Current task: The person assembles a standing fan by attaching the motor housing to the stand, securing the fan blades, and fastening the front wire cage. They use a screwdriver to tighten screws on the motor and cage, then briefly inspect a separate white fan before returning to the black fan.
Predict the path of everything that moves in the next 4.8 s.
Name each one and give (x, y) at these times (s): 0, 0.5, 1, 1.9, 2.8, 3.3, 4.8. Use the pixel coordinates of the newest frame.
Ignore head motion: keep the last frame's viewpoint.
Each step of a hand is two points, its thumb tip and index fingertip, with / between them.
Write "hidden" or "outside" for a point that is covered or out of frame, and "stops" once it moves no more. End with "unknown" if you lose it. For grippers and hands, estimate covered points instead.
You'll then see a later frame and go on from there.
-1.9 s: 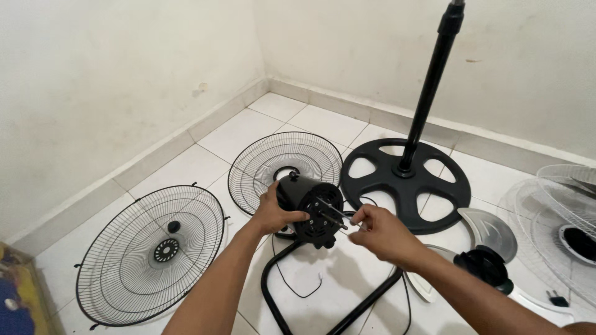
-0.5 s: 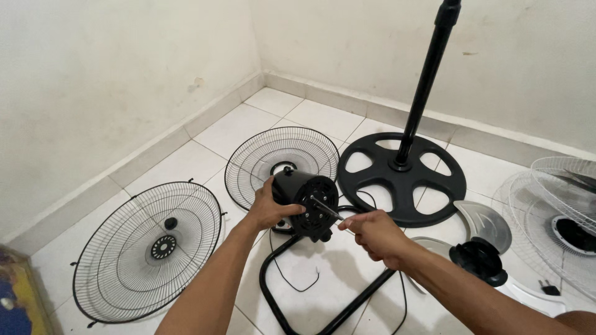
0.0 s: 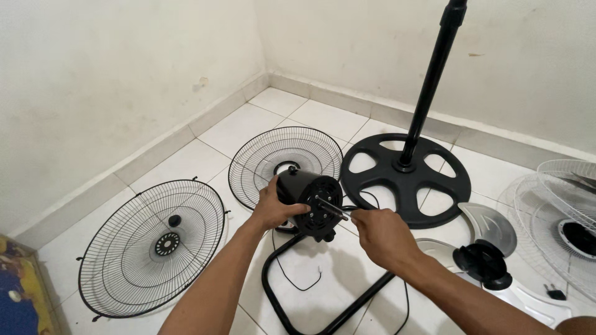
orange-handled screwdriver: (346, 215) (345, 216) (350, 219) (432, 170) (585, 247) (577, 247) (541, 203)
silver three-blade fan propeller: (482, 264) (482, 264) (482, 264) (482, 264) (482, 264) (488, 274) (496, 233)
left hand: (307, 212)/(273, 177) (307, 215)/(275, 177) (307, 215)/(273, 179) (309, 192)/(277, 163) (479, 288)/(462, 235) (475, 289)/(472, 254) (483, 251)/(481, 207)
right hand: (356, 220)/(354, 220) (364, 229)/(355, 219) (359, 226)/(357, 222) (441, 180)/(437, 175) outside (589, 256)/(587, 256) (529, 221)/(544, 222)

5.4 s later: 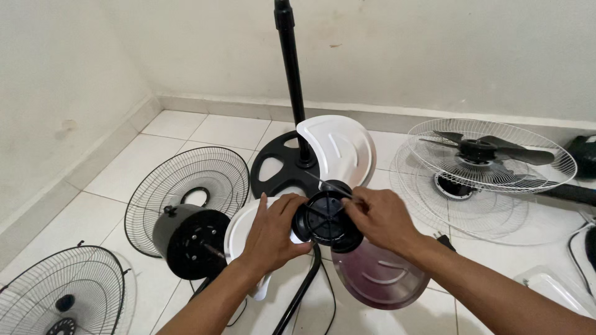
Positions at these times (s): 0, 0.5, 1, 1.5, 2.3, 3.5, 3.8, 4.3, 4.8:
orange-handled screwdriver: (341, 192) (329, 207) (328, 206) (330, 202) (329, 211) (325, 232) (324, 235) (322, 238) (344, 190)
silver three-blade fan propeller: (329, 218) (334, 212) (336, 217) (340, 222) (337, 223) (334, 212) (335, 213) (334, 216) (332, 218)
left hand: (311, 246)/(307, 200) (322, 239)/(315, 197) (321, 244)/(318, 201) (322, 249)/(323, 205) (319, 246)/(320, 203) (321, 242)/(313, 200) (322, 243)/(314, 201) (321, 245)/(313, 203) (317, 245)/(308, 205)
right hand: (344, 202)/(356, 211) (337, 215)/(334, 204) (339, 219)/(327, 206) (338, 215)/(331, 211) (341, 218)/(338, 213) (339, 240)/(335, 238) (338, 246)/(334, 236) (336, 250)/(338, 236) (342, 215)/(346, 213)

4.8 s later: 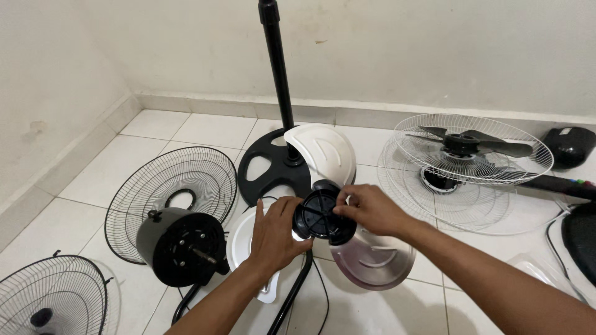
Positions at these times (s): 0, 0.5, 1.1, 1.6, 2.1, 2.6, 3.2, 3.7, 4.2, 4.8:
orange-handled screwdriver: (335, 185) (349, 178) (356, 184) (338, 229) (334, 228) (337, 235) (335, 237) (335, 248) (339, 251) (345, 186)
silver three-blade fan propeller: (324, 214) (324, 215) (328, 216) (331, 216) (331, 219) (331, 219) (332, 221) (335, 227) (335, 233) (342, 241)
left hand: (311, 242)/(300, 202) (311, 242)/(301, 202) (315, 242)/(305, 200) (319, 245)/(309, 204) (319, 246)/(309, 205) (317, 245)/(310, 205) (318, 250)/(310, 209) (319, 259)/(314, 214) (317, 264)/(316, 219) (323, 266)/(320, 223)
right hand: (334, 211)/(339, 209) (348, 196)/(346, 195) (364, 205)/(365, 203) (354, 240)/(334, 237) (354, 242)/(348, 239) (358, 242)/(352, 241) (358, 240)/(349, 232) (364, 251)/(350, 243) (361, 253)/(356, 249) (342, 213)/(340, 213)

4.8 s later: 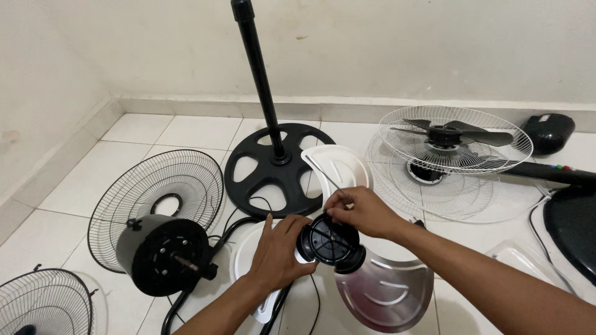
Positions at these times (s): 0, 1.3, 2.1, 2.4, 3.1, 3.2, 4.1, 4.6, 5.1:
orange-handled screwdriver: (333, 184) (374, 187) (163, 259) (174, 258) (179, 262) (183, 262) (198, 259) (217, 166) (219, 166)
silver three-blade fan propeller: (332, 240) (343, 228) stops
black rear wire grille with open centre ring: (166, 207) (166, 207) (166, 207) (166, 207) (166, 207) (166, 207) (163, 206) (117, 191) outside
left hand: (314, 267)/(309, 223) (352, 261)/(332, 236) outside outside (130, 288)/(118, 298) (132, 278)/(128, 291) (154, 254)/(159, 258) (85, 247)/(67, 246) outside
right hand: (331, 212)/(329, 212) (391, 198)/(391, 199) (175, 278)/(182, 255) (183, 265)/(187, 253) (188, 257)/(186, 241) (191, 255)/(186, 242) (191, 251)/(191, 227) (209, 184)/(214, 183) (205, 185)/(217, 175)

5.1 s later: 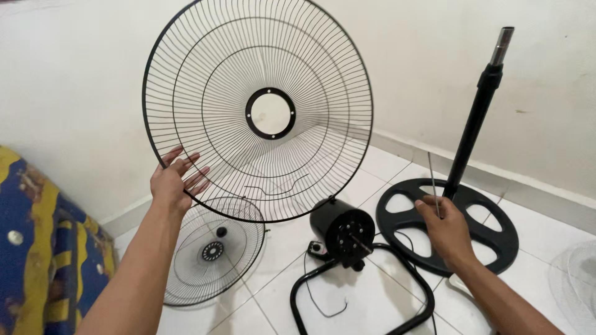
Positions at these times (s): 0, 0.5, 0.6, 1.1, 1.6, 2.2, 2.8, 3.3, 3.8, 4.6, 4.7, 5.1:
orange-handled screwdriver: (435, 194) (477, 184) (475, 184) (477, 182) (490, 201) (448, 218) (374, 231) (361, 227) (415, 243) outside outside outside
silver three-blade fan propeller: (505, 322) (505, 322) (505, 322) (505, 322) (505, 322) (505, 322) (505, 322) (505, 322) (505, 322) (505, 322) (505, 322) outside
black rear wire grille with open centre ring: (270, 114) (346, 190) (353, 210) (354, 260) (356, 232) (346, 233) (345, 234) (345, 233) (347, 233) (345, 245) stops
left hand: (180, 162)/(180, 150) (252, 131)/(261, 125) (277, 133)/(287, 127) (377, 167)/(370, 145) (267, 236)/(269, 227) (264, 218)/(267, 213) (262, 218)/(264, 212) (260, 218)/(262, 212) (267, 220)/(269, 215) (296, 226)/(277, 189) (321, 229)/(310, 194) outside
right hand: (419, 203)/(425, 200) (447, 192)/(491, 156) (445, 195)/(497, 155) (461, 191)/(467, 206) (468, 202)/(465, 219) (428, 226)/(448, 224) (364, 246)/(372, 236) (353, 246)/(361, 251) (412, 253)/(414, 260) outside outside outside

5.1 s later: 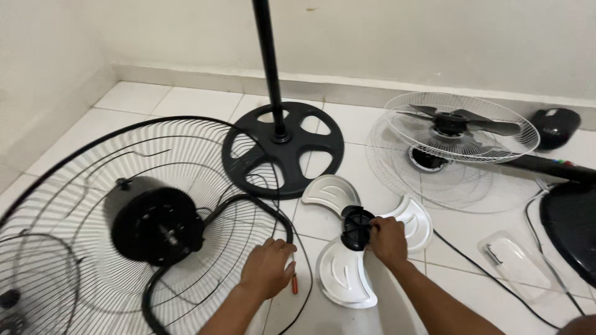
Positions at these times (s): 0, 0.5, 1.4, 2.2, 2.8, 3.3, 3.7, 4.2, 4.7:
orange-handled screwdriver: (293, 270) (293, 270) (293, 270) (291, 269) (261, 275) (263, 278) (261, 283) (277, 272) (281, 186)
small screws: hidden hidden (283, 188) (203, 254) hidden hidden hidden hidden hidden
left hand: (293, 265)/(292, 251) (336, 257)/(335, 237) (287, 201)/(285, 185) (190, 254)/(202, 249) (139, 258)/(154, 256) (125, 246)/(136, 240) (125, 240)/(138, 232) (127, 243)/(138, 236) (112, 227)/(124, 221)
right hand: (375, 228)/(372, 225) (376, 229)/(378, 230) (292, 187)/(291, 191) (289, 282)/(301, 281) (267, 291)/(263, 274) (261, 295)/(271, 273) (261, 301)/(256, 284) (258, 284)/(267, 287) (287, 197)/(281, 193)

